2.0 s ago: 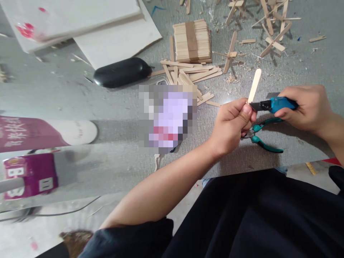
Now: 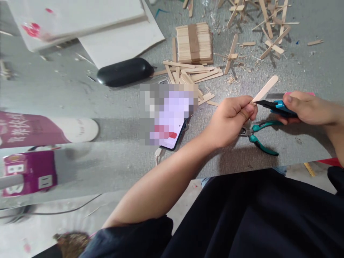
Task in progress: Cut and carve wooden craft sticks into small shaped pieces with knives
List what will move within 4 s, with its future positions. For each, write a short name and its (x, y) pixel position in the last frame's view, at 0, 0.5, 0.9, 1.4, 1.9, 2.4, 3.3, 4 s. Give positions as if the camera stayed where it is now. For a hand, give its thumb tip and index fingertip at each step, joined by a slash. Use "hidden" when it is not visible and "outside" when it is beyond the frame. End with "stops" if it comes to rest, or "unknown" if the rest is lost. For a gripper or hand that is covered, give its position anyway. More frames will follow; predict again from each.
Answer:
blue and black utility knife: (279, 108) (277, 104) (276, 104) (275, 107) (274, 102) (275, 102) (277, 99) (287, 87)
wooden craft stick: (263, 92) (255, 86) (257, 87) (254, 93) (249, 88) (250, 86) (245, 85) (260, 105)
left hand: (272, 102)/(250, 123) (269, 95)/(250, 118) (270, 100)/(249, 121) (271, 104)/(248, 124) (260, 99)/(246, 118) (263, 98)/(248, 118) (252, 104)/(246, 89) (248, 102)/(250, 110)
right hand: (282, 97)/(285, 125) (278, 107)/(292, 113) (275, 109)/(293, 113) (270, 114)/(288, 115) (272, 115)/(282, 105) (272, 110)/(284, 109) (274, 105)/(292, 111) (267, 96)/(283, 102)

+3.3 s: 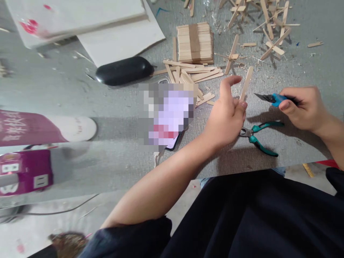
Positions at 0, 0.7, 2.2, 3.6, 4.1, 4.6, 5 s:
blue and black utility knife: (277, 100) (287, 88) (298, 64) (309, 119) (290, 122) (274, 125) (263, 128)
wooden craft stick: (246, 86) (260, 106) (247, 128) (251, 132) stops
left hand: (252, 105)/(246, 89) (248, 103)/(250, 111) (241, 117)/(240, 113) (244, 170)/(256, 143) (243, 170)/(256, 144) (243, 170)/(256, 139) (247, 172)/(256, 136)
right hand: (274, 106)/(291, 112) (267, 97)/(283, 103) (286, 80)/(293, 90) (328, 98)/outside unknown

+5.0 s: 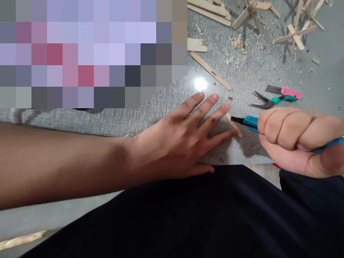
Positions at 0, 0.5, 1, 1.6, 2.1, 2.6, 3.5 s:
right hand: outside/(304, 152) outside/(308, 160) (336, 172)/(306, 158) (329, 145)/(307, 151) outside/(319, 148) unknown

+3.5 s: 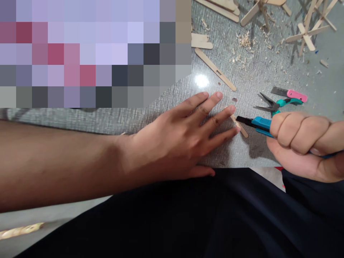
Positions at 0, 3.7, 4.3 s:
blue and black utility knife: (271, 128) (268, 134) (268, 143)
left hand: (215, 169)/(239, 130) (214, 170)/(238, 131) (207, 177)/(240, 138)
right hand: outside/(322, 154) outside/(315, 169) (286, 228)/(281, 184)

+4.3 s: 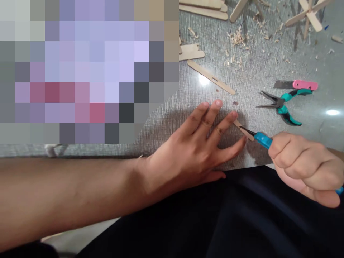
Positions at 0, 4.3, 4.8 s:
blue and black utility knife: (274, 145) (272, 143) (270, 136)
left hand: (221, 176)/(246, 139) (215, 171)/(242, 134) (213, 170)/(243, 133)
right hand: (296, 234)/(291, 185) (257, 225)/(273, 170) unknown

